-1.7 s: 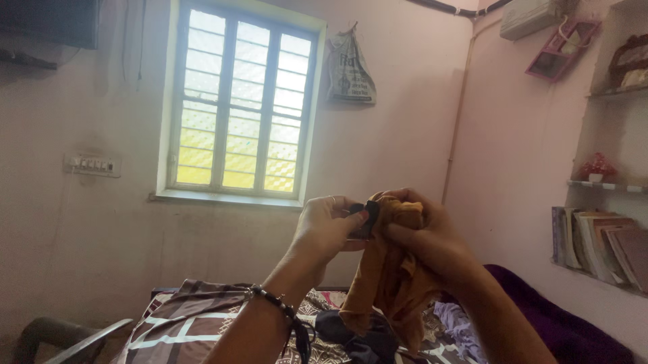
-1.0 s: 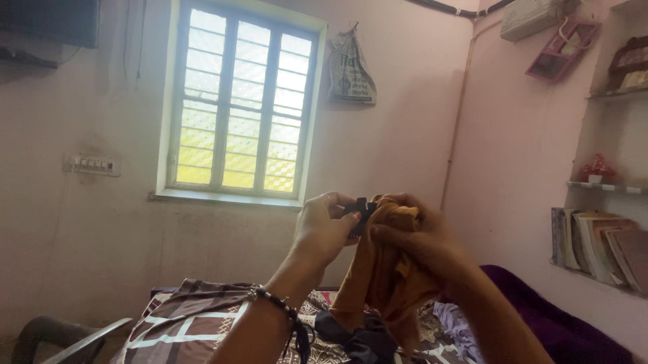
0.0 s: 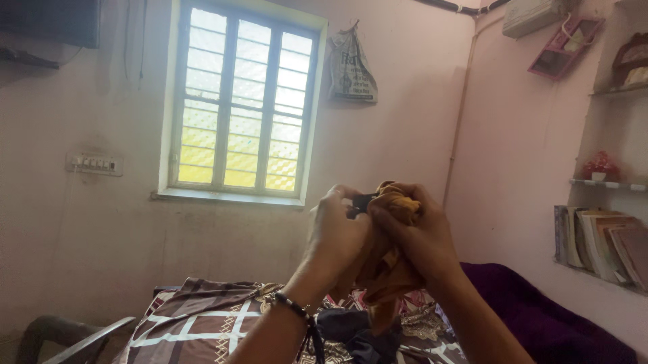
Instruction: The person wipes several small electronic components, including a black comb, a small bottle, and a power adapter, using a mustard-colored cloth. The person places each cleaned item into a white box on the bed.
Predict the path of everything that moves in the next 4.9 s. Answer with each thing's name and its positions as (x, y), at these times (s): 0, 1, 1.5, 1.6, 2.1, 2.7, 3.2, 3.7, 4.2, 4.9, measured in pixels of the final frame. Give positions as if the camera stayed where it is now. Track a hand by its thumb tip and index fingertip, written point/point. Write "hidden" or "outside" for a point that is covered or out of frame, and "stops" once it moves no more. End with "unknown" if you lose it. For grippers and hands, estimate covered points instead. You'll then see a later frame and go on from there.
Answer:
black trimmer comb attachment: (362, 204) (367, 207) (358, 198) (353, 194) (359, 197) (346, 200) (363, 210) stops
mustard-colored cloth: (389, 255) (400, 250) (389, 276) (390, 281) (384, 259) (395, 290) (389, 277) (391, 266) (388, 280) (388, 271)
left hand: (362, 212)/(358, 198) (363, 221)/(368, 194) (352, 206)/(359, 179) (348, 202)/(352, 176) (357, 207)/(363, 183) (342, 207)/(344, 184) (360, 215)/(370, 198) (362, 210)/(367, 199) (370, 217)/(367, 201) (363, 213)/(369, 202)
right hand: (375, 210)/(387, 191) (405, 195)/(406, 187) (376, 225)/(378, 215) (374, 233)/(376, 218) (364, 218)/(369, 189) (373, 247)/(360, 216) (380, 225)/(385, 208) (389, 217)/(395, 204) (381, 230)/(378, 218) (378, 220)/(381, 197)

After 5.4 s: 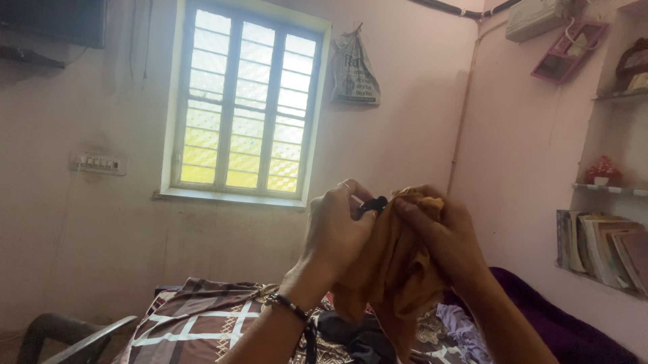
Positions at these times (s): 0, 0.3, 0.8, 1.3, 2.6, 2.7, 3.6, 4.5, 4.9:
mustard-colored cloth: (393, 265) (398, 276) (389, 272) (393, 284) (391, 272) (391, 272) (383, 269) (397, 261) (398, 262)
left hand: (371, 209)/(369, 200) (374, 218)/(379, 207) (372, 211)/(375, 199) (364, 203)/(367, 197) (373, 206)/(377, 192) (375, 205)/(382, 192) (375, 204)/(375, 168) (386, 197)/(385, 184) (383, 194)/(377, 183)
right hand: (404, 205)/(399, 200) (384, 228)/(385, 199) (386, 215)/(392, 202) (382, 229)/(386, 216) (386, 221)/(395, 207) (386, 222)/(395, 208) (386, 208)/(394, 186) (412, 192)/(392, 185) (385, 229)/(382, 182)

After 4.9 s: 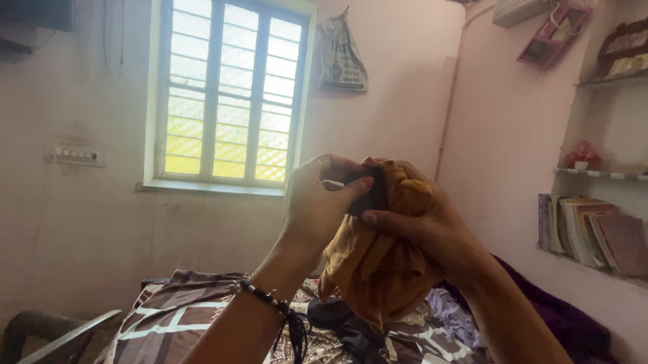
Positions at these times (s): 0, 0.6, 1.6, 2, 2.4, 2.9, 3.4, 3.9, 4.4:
black trimmer comb attachment: (366, 192) (364, 182) (367, 180) (368, 184) (363, 179) (367, 188) (364, 190) (366, 198) (371, 197)
mustard-colored cloth: (383, 248) (389, 259) (393, 251) (379, 247) (385, 251) (381, 244) (384, 249) (391, 251) (400, 253)
left hand: (368, 180)/(361, 168) (364, 171)/(358, 166) (366, 167)/(367, 171) (367, 169)/(367, 175) (362, 167)/(364, 174) (369, 172)/(369, 179) (365, 178)/(359, 178) (372, 190)/(361, 186) (368, 203)/(359, 193)
right hand: (369, 215)/(366, 167) (373, 200)/(377, 195) (381, 191)/(385, 188) (385, 185)/(369, 166) (378, 188)/(384, 188) (387, 180)/(375, 156) (376, 189)/(372, 185) (384, 182)/(374, 186) (389, 185)/(392, 195)

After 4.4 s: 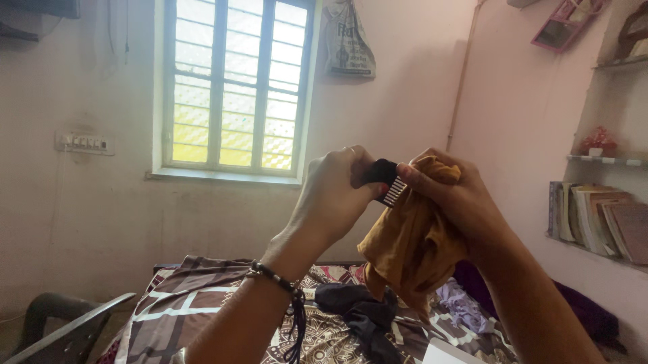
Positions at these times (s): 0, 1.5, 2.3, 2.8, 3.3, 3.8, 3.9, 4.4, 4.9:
black trimmer comb attachment: (386, 181) (377, 194) (384, 197) (380, 204) (364, 175) (375, 173) (374, 177) (373, 176) (366, 175)
mustard-colored cloth: (415, 238) (411, 250) (417, 246) (416, 253) (397, 240) (393, 239) (396, 243) (390, 243) (383, 250)
left hand: (384, 187)/(374, 176) (385, 191)/(380, 185) (386, 200)/(371, 183) (384, 201)/(366, 176) (359, 179)/(358, 168) (368, 185)/(384, 161) (367, 187)/(380, 165) (369, 186)/(382, 164) (362, 188)/(376, 167)
right hand: (405, 168)/(408, 179) (393, 186)/(384, 193) (391, 196)/(381, 181) (391, 200)/(388, 197) (393, 175)/(385, 163) (393, 173)/(401, 160) (391, 178)/(400, 164) (389, 173)/(398, 160) (375, 190)/(381, 182)

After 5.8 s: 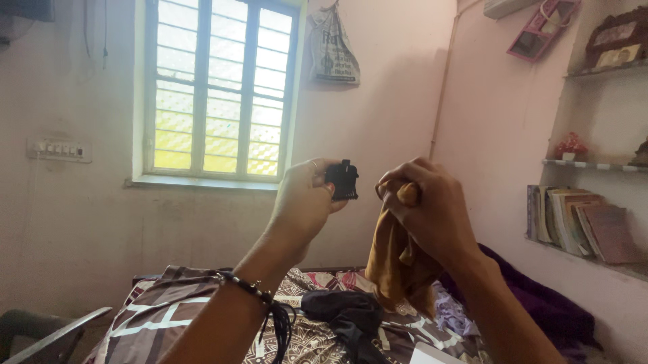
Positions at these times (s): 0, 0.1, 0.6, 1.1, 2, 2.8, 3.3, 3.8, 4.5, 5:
black trimmer comb attachment: (342, 181) (348, 187) (350, 191) (351, 185) (378, 244) outside hidden hidden hidden hidden
mustard-colored cloth: (400, 251) (388, 250) (380, 255) (367, 262) (411, 312) outside outside outside outside outside
left hand: (330, 185)/(342, 166) (337, 192)/(353, 173) (340, 196)/(355, 179) (343, 194)/(361, 176) (367, 240)/(368, 241) outside outside outside outside outside
right hand: (386, 196)/(386, 179) (374, 190)/(377, 179) (363, 193)/(368, 185) (356, 197)/(364, 184) (387, 247)/(388, 244) outside outside outside outside outside

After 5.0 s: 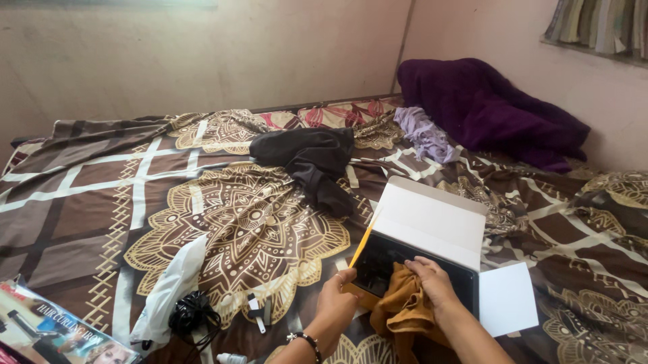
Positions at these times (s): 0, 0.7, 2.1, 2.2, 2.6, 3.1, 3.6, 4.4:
mustard-colored cloth: (405, 306) (391, 314) (340, 283) (343, 248) outside hidden outside hidden
small white bottle: (232, 359) hidden (267, 250) (262, 211) hidden hidden hidden hidden
left hand: (350, 301)/(352, 272) (307, 304)/(315, 283) (277, 254)/(274, 245) (275, 217)/(275, 203) outside unknown
right hand: (408, 260)/(411, 258) (400, 262)/(397, 259) (353, 217)/(333, 232) (363, 172)/(334, 183) unknown

